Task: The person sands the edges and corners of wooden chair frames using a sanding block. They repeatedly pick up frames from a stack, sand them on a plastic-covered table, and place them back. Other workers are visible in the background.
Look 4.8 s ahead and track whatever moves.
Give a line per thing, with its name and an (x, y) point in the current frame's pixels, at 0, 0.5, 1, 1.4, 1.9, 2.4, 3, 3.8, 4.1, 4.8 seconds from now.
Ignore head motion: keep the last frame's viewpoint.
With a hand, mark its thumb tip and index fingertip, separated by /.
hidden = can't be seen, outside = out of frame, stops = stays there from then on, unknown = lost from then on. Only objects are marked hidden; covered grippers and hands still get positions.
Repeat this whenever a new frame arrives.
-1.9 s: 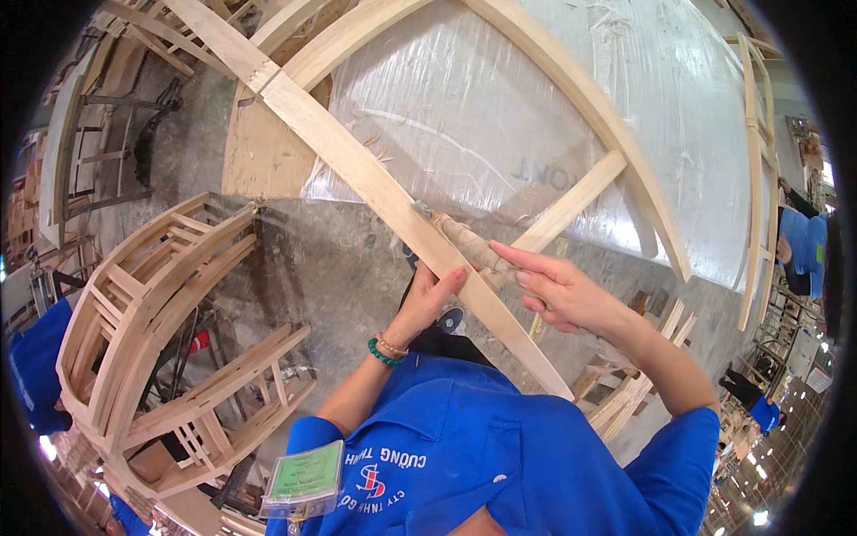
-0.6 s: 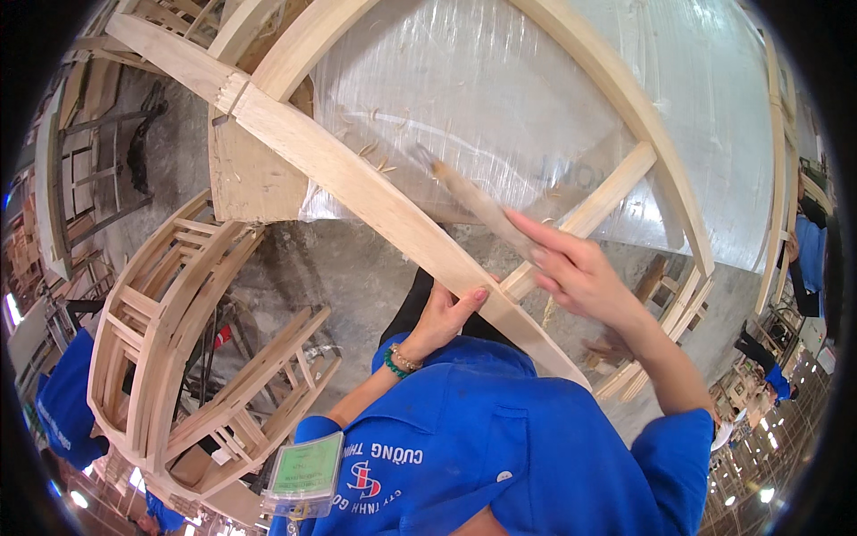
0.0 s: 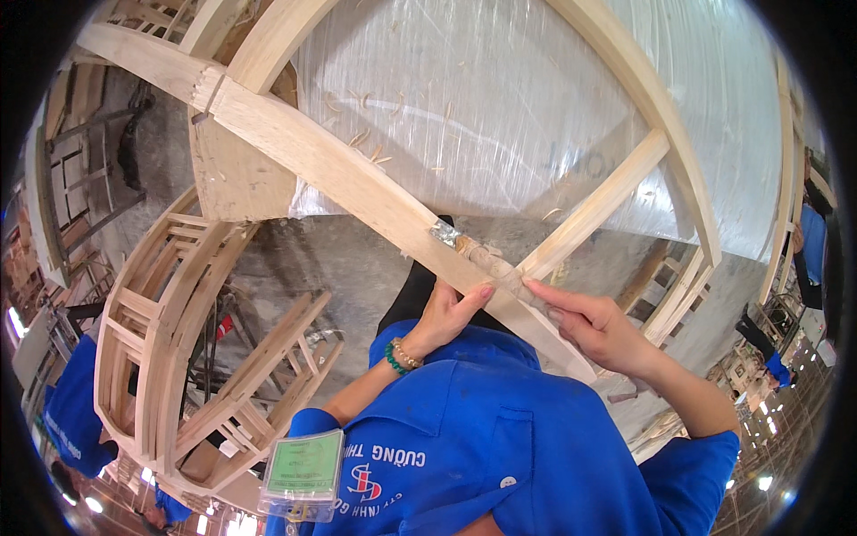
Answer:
cloth-wrapped scraping stick: (536, 300) (598, 254) (670, 310) (648, 210) (645, 194) (656, 201) (721, 260) (792, 196) (790, 116) (726, 43)
wooden chair back frame: (375, 100) (392, 76) (498, 17) outside outside outside (499, 8) (499, 8) (499, 8) (522, 29)
left hand: (490, 289)/(484, 265) (486, 275)/(485, 256) (668, 217)/(677, 180) (617, 198)/(625, 160) (611, 198)/(624, 169) (617, 203)/(627, 170) (712, 382)/(745, 307) unknown
right hand: (555, 315)/(528, 280) (612, 261)/(581, 229) (688, 306)/(698, 271) (681, 187)/(681, 163) (672, 166)/(675, 152) (677, 176)/(681, 157) (750, 252)/(735, 220) (788, 176)/(782, 168) unknown

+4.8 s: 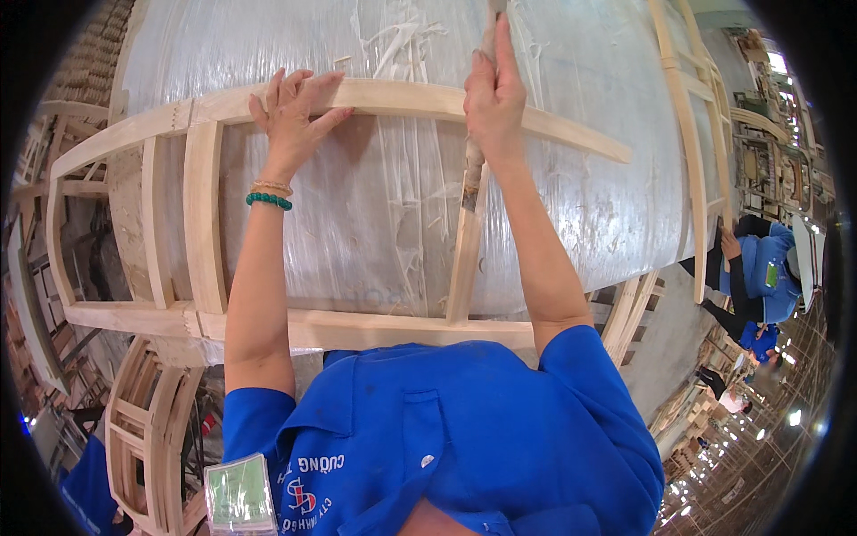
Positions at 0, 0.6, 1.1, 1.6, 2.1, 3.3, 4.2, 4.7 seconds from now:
cloth-wrapped scraping stick: (485, 94) (476, 94) (480, 102) (470, 134) (480, 108) (463, 353) (520, 316) (589, 335)
wooden chair back frame: (288, 212) (288, 214) (291, 207) (293, 209) (293, 210) (248, 205) (377, 127) (461, 84)
left hand: (350, 111)/(339, 79) (342, 112)/(331, 80) (349, 112)/(337, 81) (346, 113)/(335, 81) (342, 111)/(331, 79) (159, 281)/(135, 273) (259, 198)/(225, 147) (268, 308)/(233, 238)
right hand: (477, 58)/(502, 20) (467, 54)/(492, 10) (472, 69)/(500, 30) (459, 97)/(482, 57) (477, 68)/(505, 28) (450, 366)/(451, 358) (504, 321)/(503, 308) (590, 335)/(581, 331)

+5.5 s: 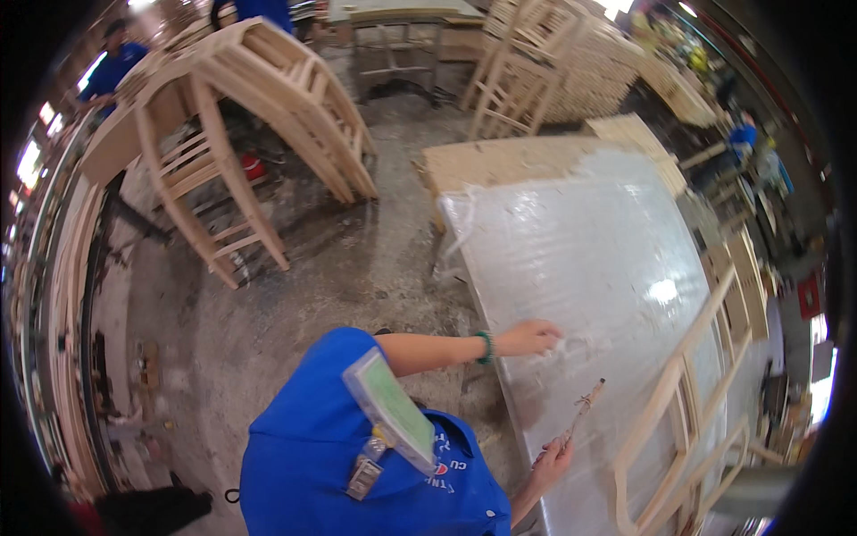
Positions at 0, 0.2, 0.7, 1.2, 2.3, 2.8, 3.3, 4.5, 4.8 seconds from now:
cloth-wrapped scraping stick: (565, 435) (562, 374) (538, 296) stops
wooden chair back frame: (308, 87) (308, 87) (308, 87) (308, 87) (388, 121) (399, 200) (430, 278) (524, 200) (489, 198)
left hand: (556, 343)/(561, 336) (374, 288)/(378, 283) (217, 254)/(221, 254) (271, 184)/(278, 183) (312, 55)/(305, 38) (337, 83)/(350, 61) (355, 138)/(353, 137) (382, 79)/(387, 95) (391, 86)/(386, 103)
right hand: (556, 440)/(563, 431) (559, 379)/(574, 364) (493, 246)/(502, 236) (297, 106)/(304, 102) (362, 94)/(381, 85) (360, 123)/(381, 117) (379, 151)/(418, 155) (598, 131)/(602, 144) (579, 265)/(584, 272)

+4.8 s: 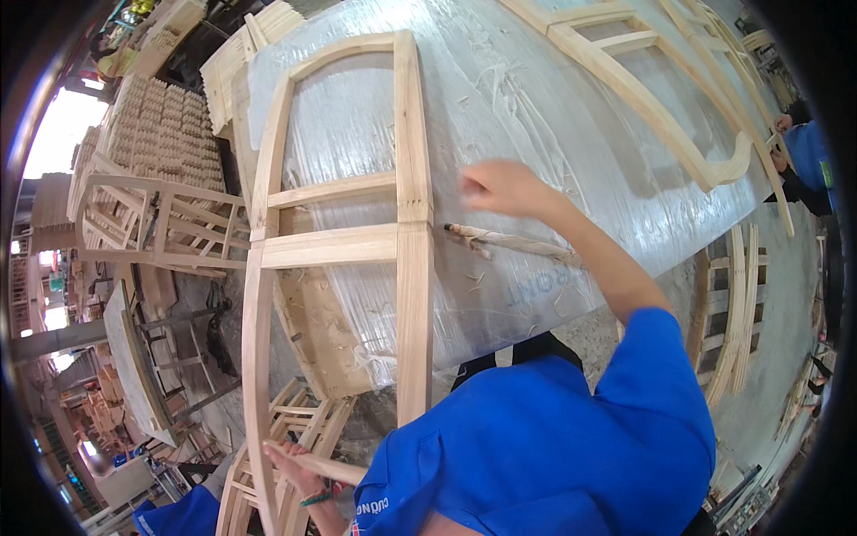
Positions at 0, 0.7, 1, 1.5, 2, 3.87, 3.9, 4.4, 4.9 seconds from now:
cloth-wrapped scraping stick: (516, 243) (566, 174) (566, 163) (579, 189) (585, 198) (548, 210) (543, 208) (564, 196) (556, 183)
wooden chair back frame: (335, 248) (375, 105) (426, 95) (415, 103) (415, 96) (392, 115) (390, 117) (403, 108) (403, 111)
left hand: (257, 445)/(280, 447) (340, 306)/(328, 304) (501, 338)/(456, 294) (485, 295)/(447, 277) (514, 228)/(477, 206) (504, 212)/(465, 194) (501, 213)/(463, 195) (507, 203)/(471, 186) (506, 204)/(468, 189)
right hand: (466, 203)/(473, 191) (572, 188)/(569, 173) (538, 175)/(541, 153) (571, 186)/(568, 172) (584, 192)/(566, 191) (534, 182)/(517, 167) (529, 182)/(512, 167) (541, 168)/(527, 152) (533, 155)/(517, 142)

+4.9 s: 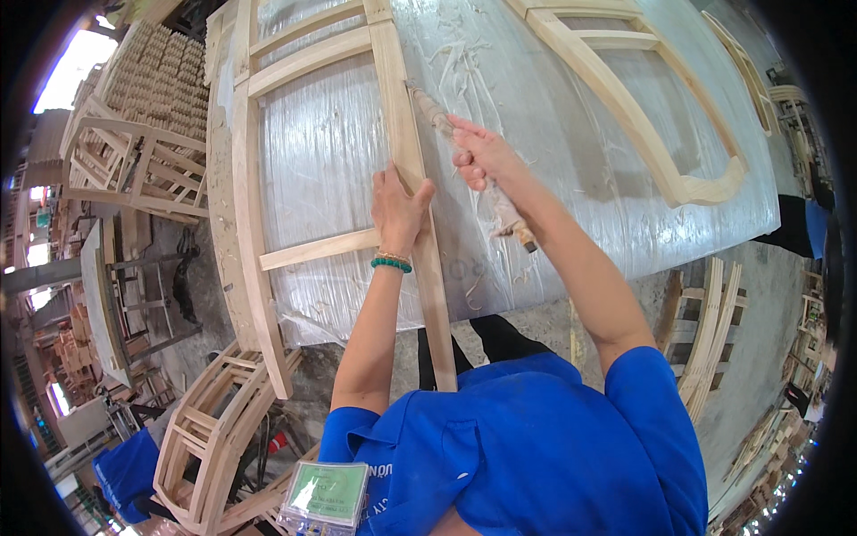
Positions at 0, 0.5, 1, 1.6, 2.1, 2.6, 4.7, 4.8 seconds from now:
cloth-wrapped scraping stick: (475, 163) (452, 134) (518, 203) (504, 399) (497, 402) (499, 396) (462, 367) (453, 358)
wooden chair back frame: (319, 83) (315, 81) (319, 93) (327, 130) (320, 141) (324, 141) (333, 133) (322, 141)
left hand: (429, 183)/(394, 163) (425, 182)/(392, 160) (425, 179)/(387, 158) (447, 347)/(443, 335) (445, 347)/(444, 335) (442, 343)/(445, 333) (497, 331)/(509, 318) (490, 319)/(506, 307)
right hand: (456, 133)/(449, 119) (435, 104)/(431, 89) (510, 179)/(499, 156) (504, 401)/(495, 373) (490, 395)/(481, 370) (495, 386)/(486, 360) (461, 373)/(458, 330) (447, 362)/(440, 322)

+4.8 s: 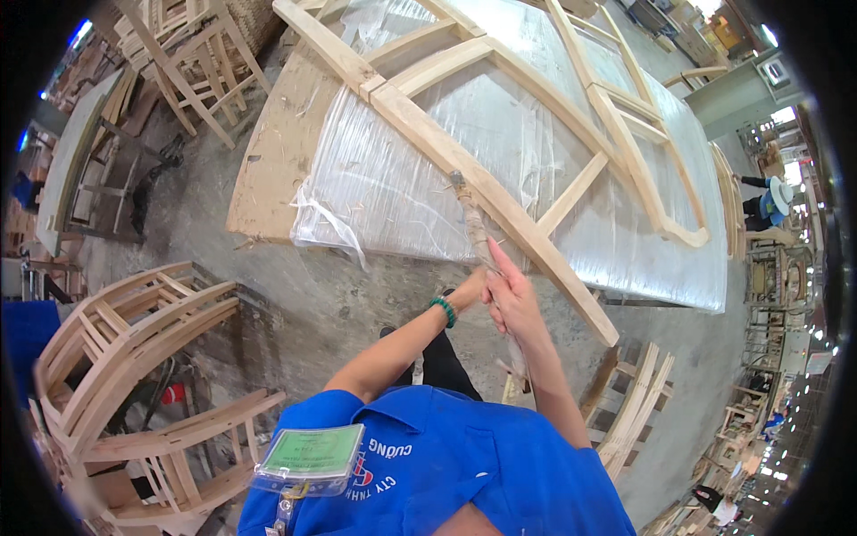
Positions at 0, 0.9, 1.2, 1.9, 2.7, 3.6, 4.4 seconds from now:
cloth-wrapped scraping stick: (493, 277) (474, 219) (468, 211) (586, 284) (575, 339) (546, 297) (563, 213)
wooden chair back frame: (449, 78) (458, 81) (454, 82) (461, 70) (435, 138) (357, 155) (336, 144)
left hand: (508, 275)/(518, 275) (545, 260)/(552, 263) (542, 263)/(548, 267) (463, 163)/(458, 164) (379, 163)/(355, 142) (303, 204)/(276, 198) (306, 185)/(274, 178)
right hand: (490, 276)/(491, 243) (463, 200)/(465, 180) (456, 202)/(459, 178) (577, 278)/(579, 265) (563, 337)/(580, 319) (539, 308)/(552, 283) (560, 213)/(562, 194)

